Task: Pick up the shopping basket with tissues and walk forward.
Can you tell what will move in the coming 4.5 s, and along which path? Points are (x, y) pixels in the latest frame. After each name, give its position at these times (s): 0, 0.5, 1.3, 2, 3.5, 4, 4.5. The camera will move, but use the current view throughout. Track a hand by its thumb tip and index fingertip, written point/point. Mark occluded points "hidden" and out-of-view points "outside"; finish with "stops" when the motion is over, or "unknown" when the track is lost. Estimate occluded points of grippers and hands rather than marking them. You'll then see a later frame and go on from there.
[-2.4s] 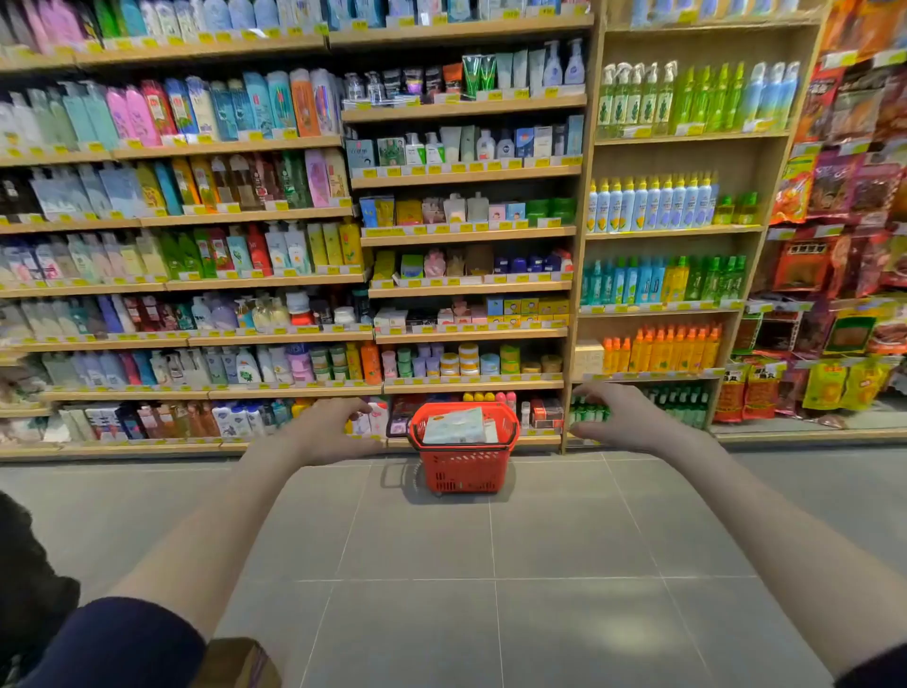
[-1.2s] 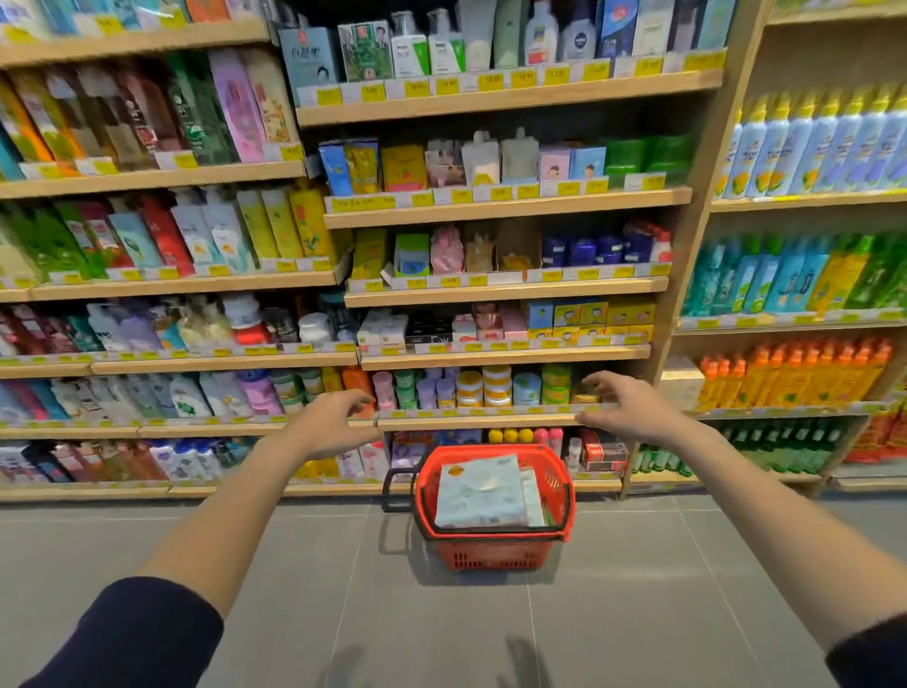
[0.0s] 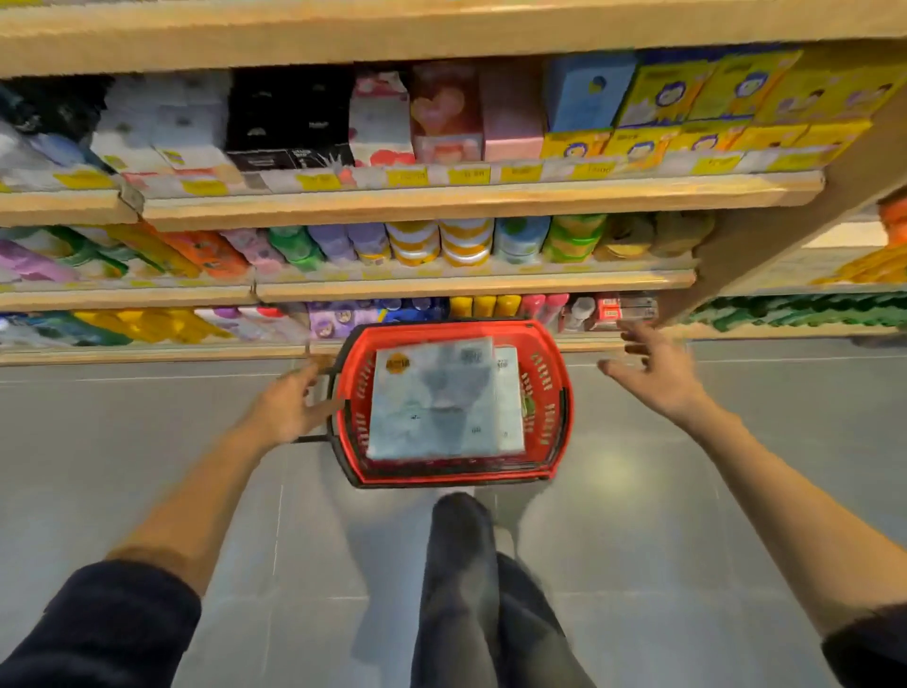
red shopping basket: (449, 404) (449, 404) (449, 411) (437, 389) outside outside outside
light blue tissue pack: (434, 399) (434, 399) (434, 397) (406, 380) outside outside outside
light blue tissue pack: (509, 401) (509, 401) (507, 394) (514, 369) hidden outside hidden
left hand: (346, 403)/(347, 371) (358, 407)/(342, 386) (354, 399)/(353, 374) (285, 387)/(276, 355) unknown
right hand: (600, 365)/(615, 328) (553, 386)/(567, 361) (545, 381)/(549, 363) (571, 339)/(573, 313) outside outside outside

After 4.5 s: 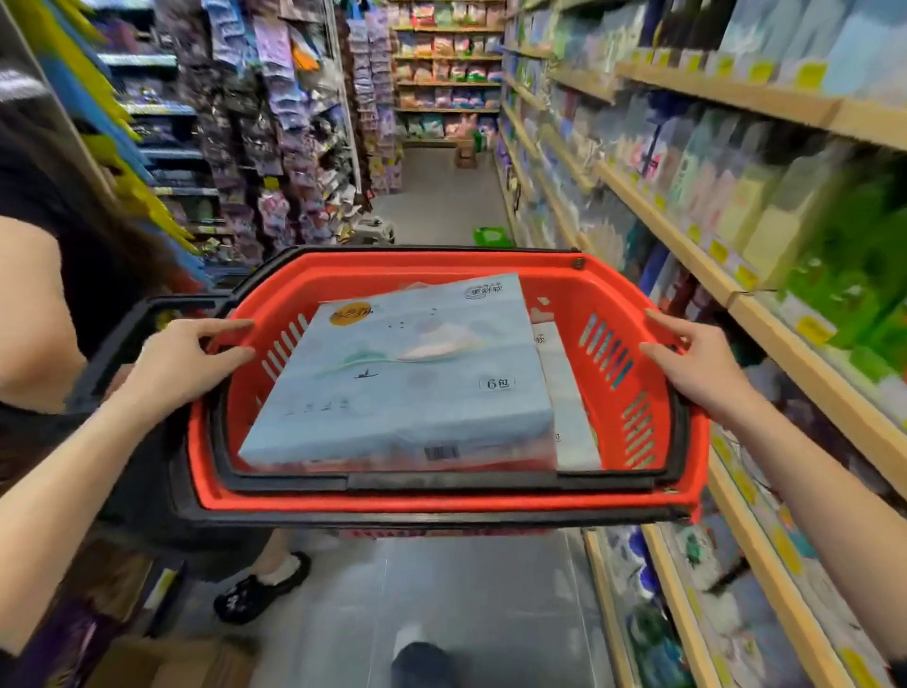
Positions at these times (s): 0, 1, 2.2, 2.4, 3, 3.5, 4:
red shopping basket: (446, 390) (436, 212) (406, 152) (407, 143) (410, 132) (447, 146) (474, 149)
light blue tissue pack: (407, 373) (419, 207) (397, 150) (397, 142) (405, 130) (446, 144) (476, 148)
light blue tissue pack: (568, 397) (481, 182) (426, 122) (425, 115) (420, 106) (447, 107) (468, 104)
left hand: (260, 350)/(256, 321) (357, 187)/(354, 179) (360, 136)/(358, 133) (362, 131)/(359, 127) (379, 116)/(380, 113) (431, 133)/(435, 131) (471, 140)/(477, 139)
right hand: (638, 344)/(643, 311) (520, 193)/(524, 182) (459, 145)/(462, 139) (456, 134)/(459, 129) (454, 135)/(460, 131) (479, 154)/(489, 152) (494, 158)/(504, 157)

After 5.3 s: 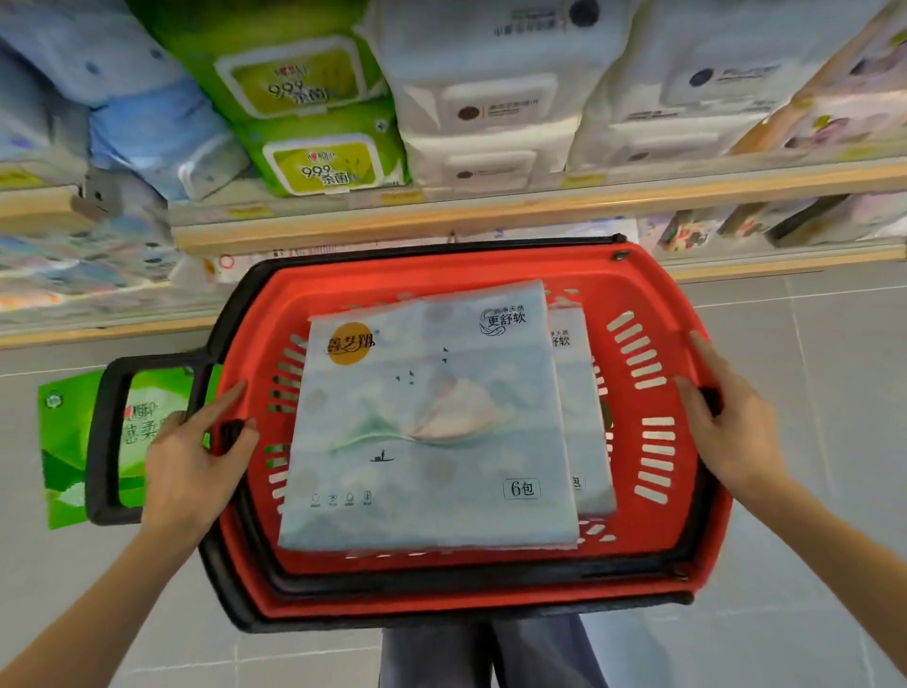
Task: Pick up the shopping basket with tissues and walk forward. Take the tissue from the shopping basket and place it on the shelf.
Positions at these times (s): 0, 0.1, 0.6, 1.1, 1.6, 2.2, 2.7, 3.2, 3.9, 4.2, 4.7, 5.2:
red shopping basket: (465, 433) (459, 419) (459, 380) (463, 377) (467, 383) (467, 383) (467, 383) (467, 383) (467, 383) (467, 383) (467, 383) hidden
light blue tissue pack: (429, 418) (428, 406) (437, 374) (438, 372) (439, 380) (439, 380) (439, 379) (443, 383) (386, 342) hidden hidden hidden
light blue tissue pack: (584, 411) (545, 381) (495, 325) (491, 317) (487, 347) (487, 347) (487, 347) (487, 347) (487, 347) (487, 347) (487, 347) hidden
left hand: (255, 419)/(236, 379) (263, 411)/(245, 372) (292, 386)/(274, 354) (296, 385)/(278, 354) (301, 396)/(280, 340) (365, 417)/(348, 357) (387, 404)/(348, 348) (386, 417)/(343, 349) (209, 440)/(87, 219) unknown
right hand: (678, 373)/(691, 326) (660, 364)/(672, 320) (635, 337)/(645, 300) (628, 332)/(640, 294) (610, 347)/(635, 300) (501, 395)/(512, 325) (485, 396)/(512, 320) (498, 395)/(522, 311) (541, 401)/(641, 172) unknown

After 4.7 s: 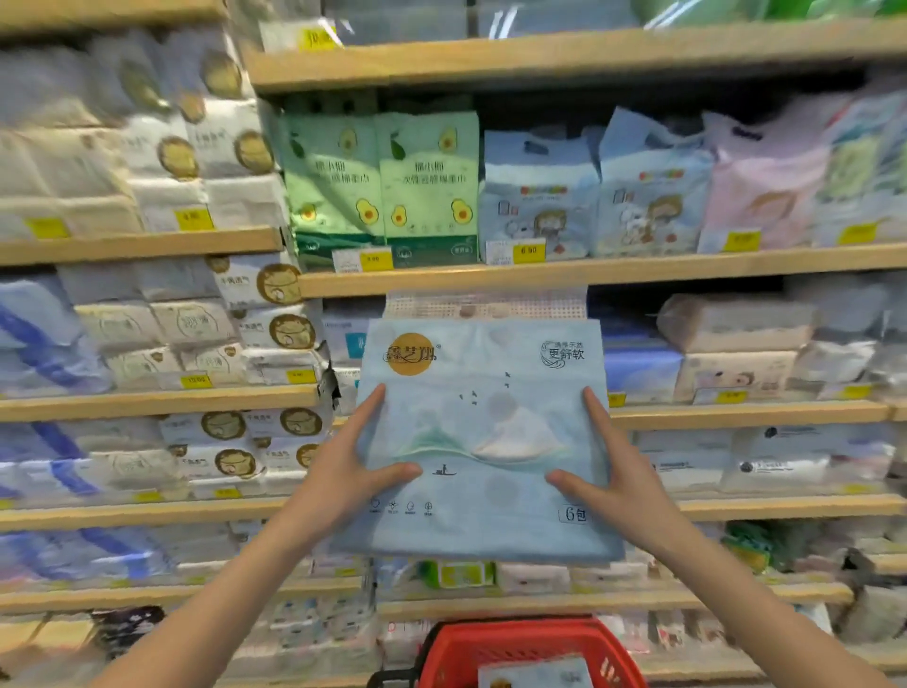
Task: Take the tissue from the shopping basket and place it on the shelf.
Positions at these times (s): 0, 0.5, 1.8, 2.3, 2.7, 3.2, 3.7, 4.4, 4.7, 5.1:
light blue tissue pack: (482, 436) (414, 193) outside outside outside outside outside outside outside outside
left hand: (426, 466)/(384, 376) (335, 254)/(260, 118) outside outside outside (344, 15)/outside (347, 24)/outside (348, 30)/outside (344, 22)/outside outside
right hand: (543, 474)/(584, 385) (497, 265)/(578, 108) outside outside outside (434, 10)/outside (446, 19)/outside (450, 25)/outside (448, 12)/outside (454, 1)/outside

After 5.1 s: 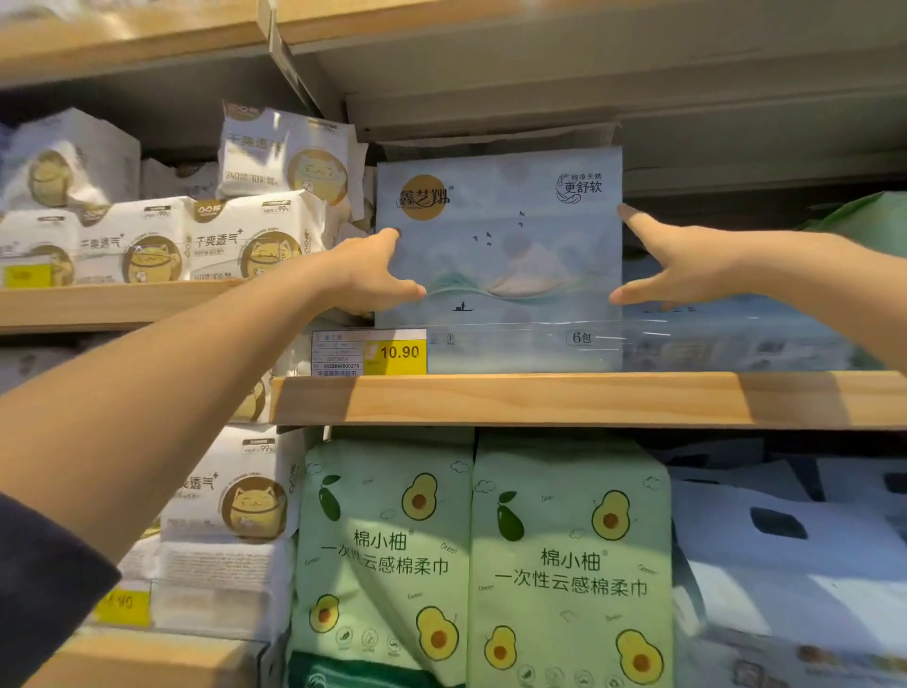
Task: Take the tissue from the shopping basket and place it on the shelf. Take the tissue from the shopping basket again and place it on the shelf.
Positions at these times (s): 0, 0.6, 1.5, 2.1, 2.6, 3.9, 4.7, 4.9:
left hand: (427, 285)/(394, 224) (419, 326)/(392, 276) unknown
right hand: (607, 297)/(618, 204) (720, 331)/(715, 270) unknown

